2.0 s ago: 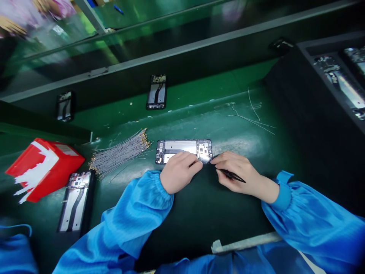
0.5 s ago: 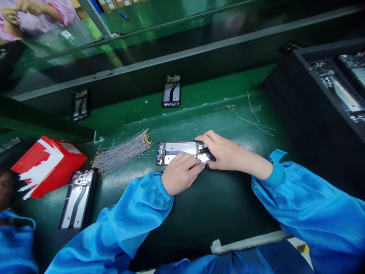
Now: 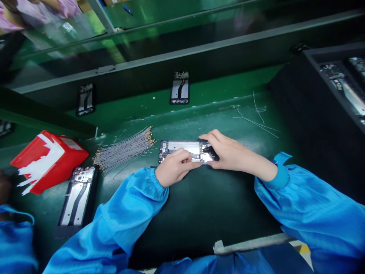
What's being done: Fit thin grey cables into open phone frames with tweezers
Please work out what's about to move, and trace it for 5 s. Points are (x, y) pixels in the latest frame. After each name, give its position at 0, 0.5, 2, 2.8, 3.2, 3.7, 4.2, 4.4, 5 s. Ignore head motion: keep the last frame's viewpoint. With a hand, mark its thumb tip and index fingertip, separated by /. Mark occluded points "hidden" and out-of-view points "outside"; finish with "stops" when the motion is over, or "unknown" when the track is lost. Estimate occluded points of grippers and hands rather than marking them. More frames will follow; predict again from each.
black tweezers: (209, 150) (209, 150) (202, 146) (201, 144) (199, 148) (197, 149) (196, 147) (200, 146) hidden
open phone frame: (187, 152) (185, 152) (182, 152) (179, 153) (178, 152) (177, 152) (178, 152) (178, 154) (163, 82)
left hand: (194, 165)/(203, 164) (194, 166)/(202, 166) (191, 165)/(200, 165) (190, 165)/(199, 168) (190, 162)/(197, 165) (189, 160)/(193, 162) (189, 166)/(193, 168) (189, 165)/(193, 167) (180, 155)/(185, 151)
right hand: (210, 160)/(200, 139) (210, 160)/(199, 139) (206, 159)/(198, 140) (203, 160)/(198, 139) (203, 159)/(192, 141) (201, 159)/(193, 143) (203, 159)/(198, 147) (200, 157)/(198, 146) (195, 101)/(191, 86)

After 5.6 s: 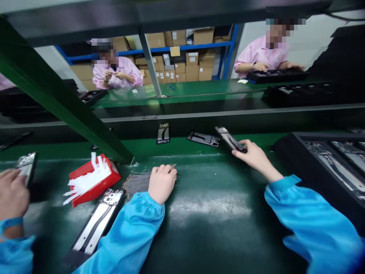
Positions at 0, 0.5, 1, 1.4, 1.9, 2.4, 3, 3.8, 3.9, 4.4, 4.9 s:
black tweezers: hidden hidden (214, 200) (213, 185) (214, 184) (214, 187) (203, 194) (211, 189) (208, 190) (214, 184) (213, 188)
open phone frame: (230, 140) (204, 193) (224, 190) stops
left hand: (175, 175)/(175, 177) (192, 183)/(193, 184) (197, 193)/(199, 194) (194, 191)/(194, 194) (195, 192)/(195, 195) (195, 192)/(195, 195) (194, 192)/(193, 196) (195, 192)/(195, 194) (195, 192)/(195, 195) (195, 192)/(195, 194) (193, 195)/(191, 197)
right hand: (234, 152)/(240, 145) (214, 224)/(212, 210) (211, 197)/(210, 197) (206, 186)/(204, 187) (208, 185)/(207, 185) (207, 189)/(206, 189) (201, 193)/(201, 197) (203, 191)/(202, 192) (201, 192)/(201, 194) (204, 187)/(204, 186) (203, 192)/(201, 191)

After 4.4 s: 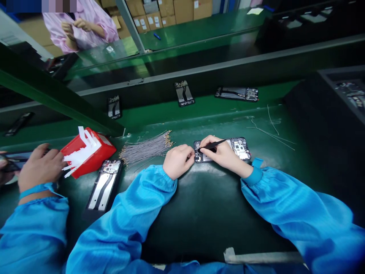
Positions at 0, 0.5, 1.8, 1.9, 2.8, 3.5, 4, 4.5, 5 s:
black tweezers: (212, 145) (211, 149) (257, 162) (257, 162) (255, 163) (235, 156) (232, 155) (229, 154) (227, 154)
open phone frame: (222, 150) (222, 150) (209, 149) stops
left hand: (193, 155)/(193, 157) (192, 157)/(189, 159) (221, 166)/(218, 167) (220, 167)/(217, 168) (220, 164)/(218, 167) (220, 161)/(225, 160) (220, 169)/(227, 168) (211, 162)/(219, 165) (212, 164)/(220, 165)
right hand: (202, 149)/(202, 148) (200, 154)/(199, 153) (241, 164)/(244, 163) (241, 164)/(242, 162) (240, 165)/(236, 166) (232, 162)/(221, 144) (232, 162)/(220, 142) (230, 162)/(220, 143) (228, 162)/(219, 145)

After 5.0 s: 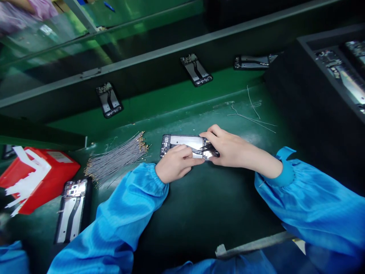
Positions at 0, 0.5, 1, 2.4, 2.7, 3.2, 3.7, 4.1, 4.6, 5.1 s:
black tweezers: (209, 148) (208, 147) (198, 146) (199, 149) hidden hidden hidden (205, 175) (188, 154) (190, 143)
open phone frame: (189, 148) (187, 151) (186, 152) (183, 157) (178, 157) (169, 74) stops
open phone frame: (196, 69) (196, 69) (196, 69) (196, 69) (196, 69) (222, 55) (201, 87) (183, 149) (202, 150) (202, 147)
left hand: (194, 162)/(204, 161) (191, 161)/(200, 162) (191, 162)/(199, 165) (188, 162)/(193, 165) (185, 155)/(189, 155) (184, 152)/(189, 151) (146, 147)/(146, 144) (155, 142)/(156, 145) (175, 156)/(182, 152) (176, 157)/(177, 159)
right hand: (212, 156)/(201, 140) (206, 156)/(199, 135) (206, 156)/(197, 137) (202, 156)/(198, 143) (199, 158)/(197, 142) (219, 77)/(229, 67) (215, 100)/(217, 86) (199, 173)/(196, 159) (186, 155)/(187, 155) (186, 148)/(182, 145)

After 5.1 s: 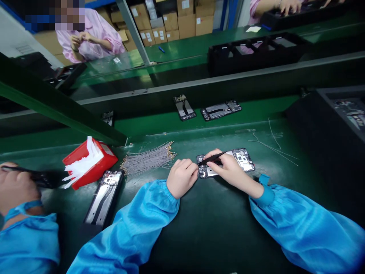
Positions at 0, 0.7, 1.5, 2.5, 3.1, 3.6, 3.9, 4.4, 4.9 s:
black tweezers: (212, 158) (217, 163) (219, 161) (228, 163) (261, 169) (264, 170) (266, 171) (264, 173) (264, 175)
open phone frame: (226, 164) (225, 163) (225, 163) (225, 164) (224, 162) (213, 165) stops
left hand: (197, 169)/(196, 171) (197, 168)/(195, 173) (198, 170)/(195, 175) (195, 170)/(196, 170) (217, 188)/(213, 189) (221, 182)/(218, 183) (219, 178)/(217, 181) stops
right hand: (208, 162)/(205, 159) (208, 164)/(214, 166) (207, 163)/(207, 165) (218, 164)/(217, 163) (248, 166)/(247, 164) (248, 172)/(249, 169) (250, 175)/(249, 172) (248, 176)/(247, 173) (248, 178)/(246, 175)

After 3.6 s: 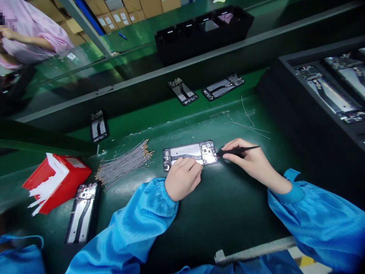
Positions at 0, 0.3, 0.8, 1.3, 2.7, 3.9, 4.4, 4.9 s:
black tweezers: (237, 151) (239, 152) (237, 153) (237, 155) (215, 154) (206, 152) (206, 152) (205, 150)
left hand: (201, 170)/(199, 172) (198, 167)/(198, 169) (198, 167)/(198, 169) (198, 167)/(198, 170) (202, 169)/(211, 167) (196, 167)/(205, 166) (196, 167)/(204, 167) (197, 168)/(204, 169)
right hand: (223, 156)/(225, 153) (225, 158)/(224, 156) (224, 160)/(223, 157) (224, 161)/(222, 159) (213, 159)/(201, 145) (211, 160)/(201, 148) (208, 160)/(201, 147) (205, 160)/(201, 147)

